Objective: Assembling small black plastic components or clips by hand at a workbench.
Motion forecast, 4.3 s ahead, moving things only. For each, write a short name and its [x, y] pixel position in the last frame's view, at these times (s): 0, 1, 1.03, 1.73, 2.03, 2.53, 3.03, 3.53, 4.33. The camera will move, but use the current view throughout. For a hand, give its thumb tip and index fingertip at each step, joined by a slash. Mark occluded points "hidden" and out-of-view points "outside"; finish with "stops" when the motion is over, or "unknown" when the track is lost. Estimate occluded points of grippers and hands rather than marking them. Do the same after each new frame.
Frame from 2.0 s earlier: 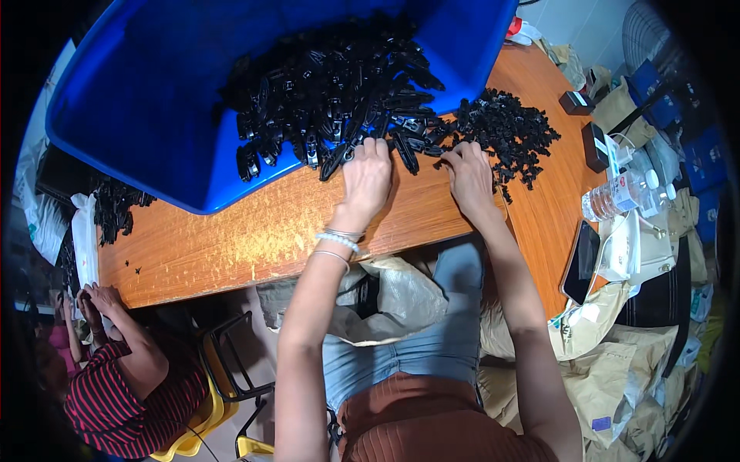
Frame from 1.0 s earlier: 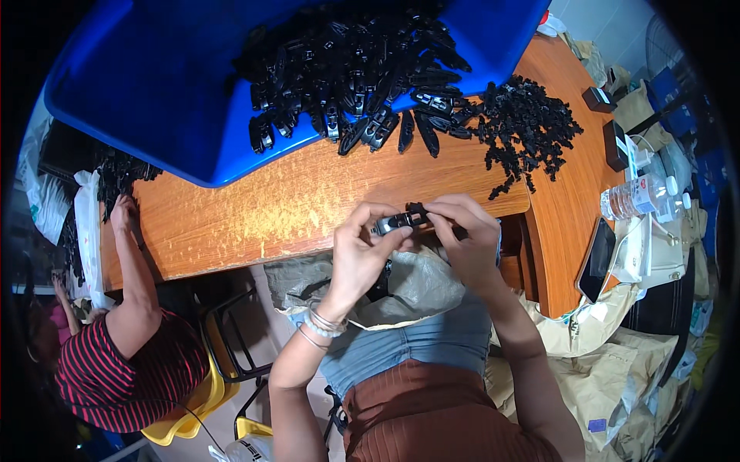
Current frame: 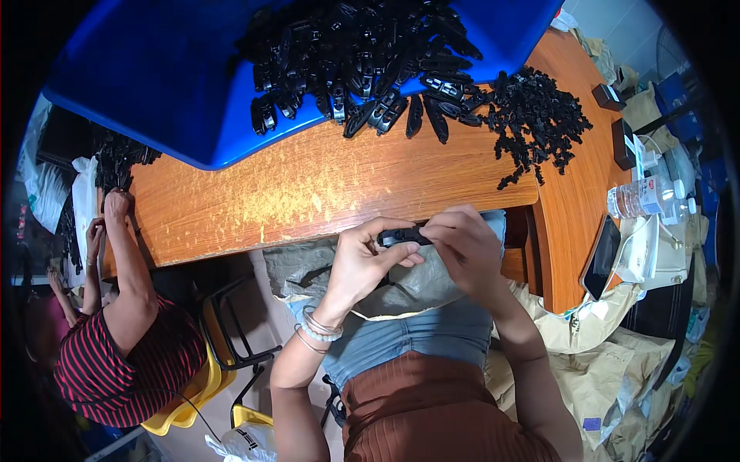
black plastic clip body: hidden hidden hidden [428, 136] [405, 136] [394, 180] [399, 214] [401, 236] hidden
small black plastic insert: hidden hidden hidden hidden hidden [459, 144] [418, 208] hidden hidden
left hand: [412, 247]/[413, 228] [455, 133]/[457, 104] [464, 125]/[464, 91] [418, 151]/[415, 129] [412, 142]/[415, 120] [385, 192]/[382, 170] [399, 224]/[395, 204] [402, 245]/[399, 231] [378, 185]/[365, 176]
right hand: [431, 239]/[426, 232] [507, 98]/[502, 86] [507, 91]/[503, 79] [477, 112]/[473, 103] [469, 146]/[473, 138] [464, 157]/[465, 145] [429, 203]/[428, 202] [416, 245]/[412, 222] [467, 126]/[470, 123]

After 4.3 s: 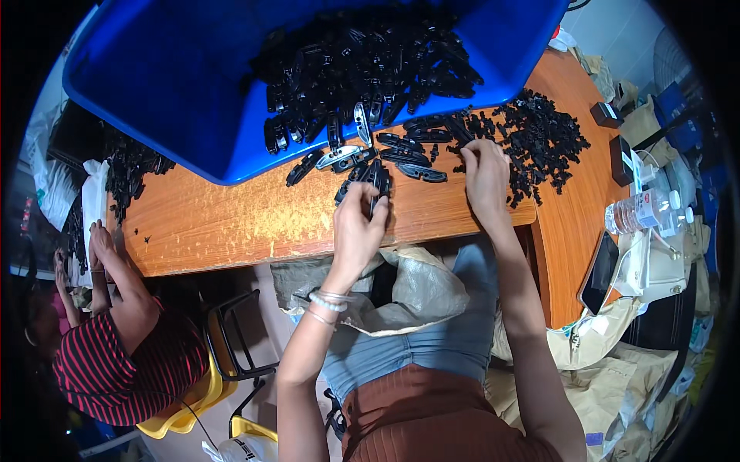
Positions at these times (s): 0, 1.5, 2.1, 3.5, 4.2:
black plastic clip body: [380, 187] [399, 257] hidden hidden hidden
black plastic clip body: [349, 184] [349, 184] [348, 167] hidden hidden
black plastic clip body: [422, 173] [422, 173] [422, 173] [422, 173] [404, 195]
small black plastic insert: hidden [460, 166] [460, 166] [460, 166] [447, 197]
black plastic clip body: [368, 176] [368, 176] [373, 175] [351, 185] [351, 185]
left hand: [383, 205]/[371, 197] [400, 268]/[399, 255] [370, 189]/[360, 178] [383, 272]/[385, 265] [400, 204]/[399, 196]
right hand: [467, 149]/[470, 147] [416, 268]/[408, 248] [461, 147]/[462, 143] [424, 272]/[411, 261] [458, 195]/[449, 184]

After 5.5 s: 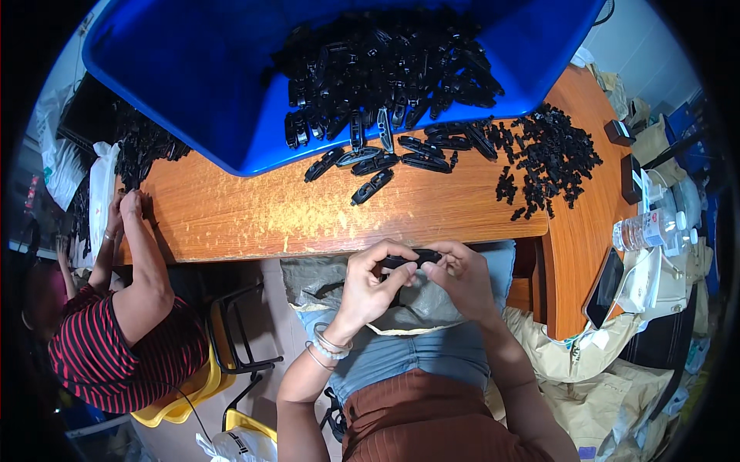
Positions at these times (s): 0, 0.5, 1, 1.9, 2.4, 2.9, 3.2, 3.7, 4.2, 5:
black plastic clip body: [372, 187] [372, 187] [392, 216] [408, 252] hidden hidden hidden hidden hidden hidden
small black plastic insert: [453, 159] [453, 159] [439, 198] [427, 246] hidden hidden hidden hidden hidden hidden
black plastic clip body: [375, 164] [375, 164] [375, 164] [375, 164] [381, 163] [380, 187] [393, 198] [411, 228] [414, 249] hidden
small black plastic insert: hidden hidden hidden hidden hidden [490, 187] [479, 171] [465, 195] [423, 246] hidden
left hand: [408, 266]/[412, 253] [388, 230]/[381, 221] [391, 223]/[388, 212] [410, 259]/[412, 244] [374, 184]/[368, 169] [372, 195]/[364, 187] [389, 210]/[383, 201] [411, 241]/[407, 223] [419, 259]/[419, 241] [423, 180]/[418, 167]
right hand: [426, 270]/[422, 248] [467, 158]/[466, 161] [451, 197]/[445, 187] [427, 261]/[427, 236] [456, 259]/[445, 256] [509, 175]/[508, 171] [489, 170]/[490, 166] [476, 203]/[480, 198] [439, 255]/[437, 245] [464, 170]/[465, 162]

